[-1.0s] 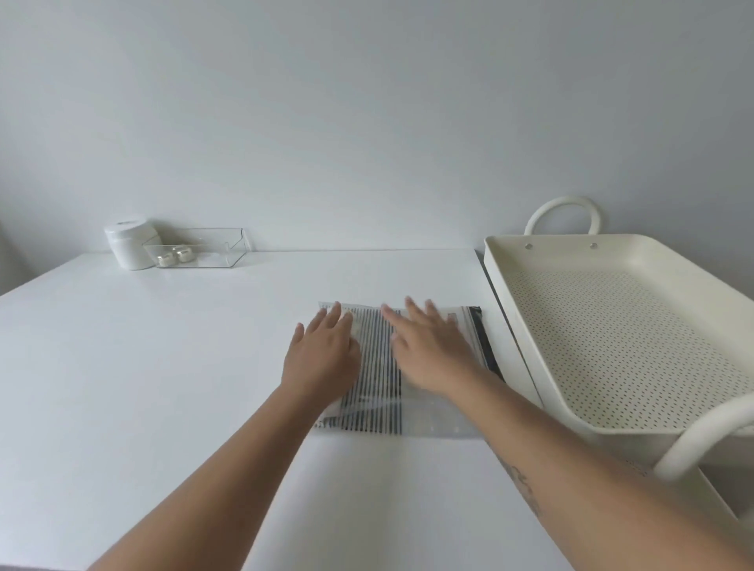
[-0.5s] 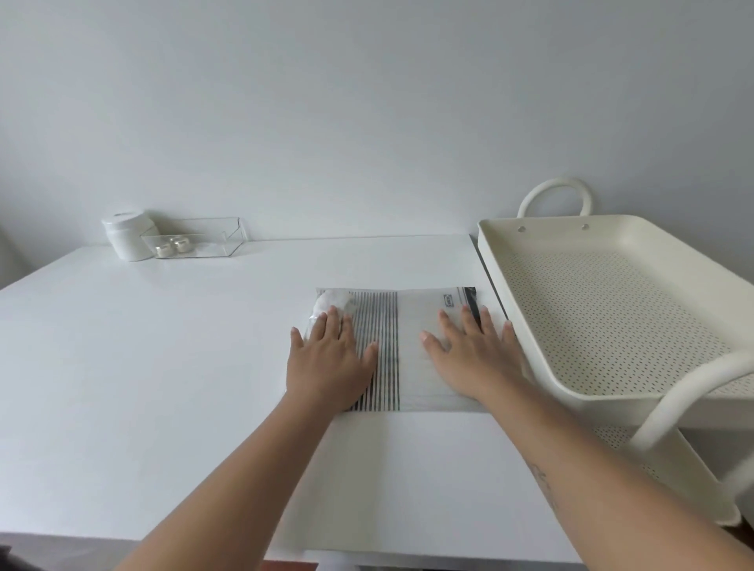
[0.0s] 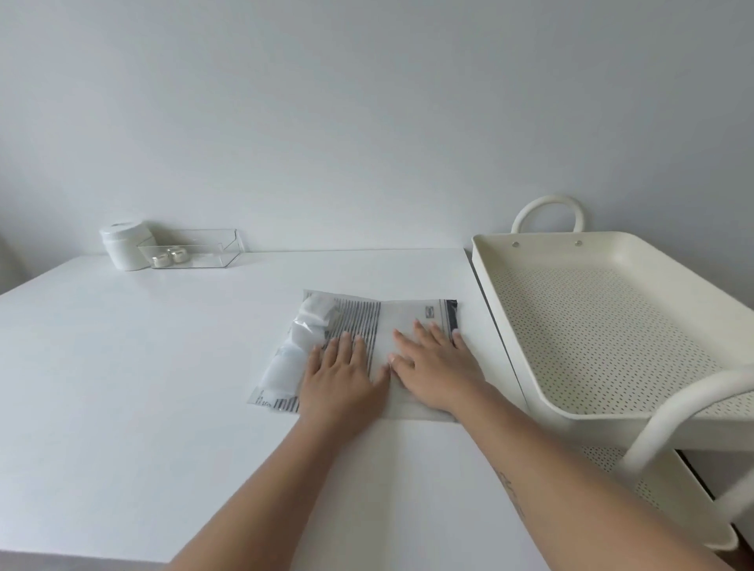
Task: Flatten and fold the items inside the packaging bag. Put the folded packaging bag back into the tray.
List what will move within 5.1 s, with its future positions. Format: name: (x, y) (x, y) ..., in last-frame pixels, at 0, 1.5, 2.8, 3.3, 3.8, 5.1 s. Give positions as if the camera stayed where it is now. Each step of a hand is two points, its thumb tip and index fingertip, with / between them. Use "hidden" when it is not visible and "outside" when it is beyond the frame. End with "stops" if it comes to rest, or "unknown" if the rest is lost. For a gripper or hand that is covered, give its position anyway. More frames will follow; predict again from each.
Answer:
striped clear IKEA zip bag with white items: (368, 357) (348, 353) (575, 195) (618, 221) (603, 188) (578, 304)
left hand: (384, 359)/(357, 330) (376, 410)/(369, 373) (557, 85)/(547, 93) (611, 124)/(602, 131) (597, 130)/(592, 140) (595, 341)/(569, 314)
right hand: (394, 352)/(397, 324) (389, 408)/(382, 374) (651, 86)/(645, 86) (680, 138)/(677, 134) (661, 140)/(652, 141) (627, 340)/(617, 313)

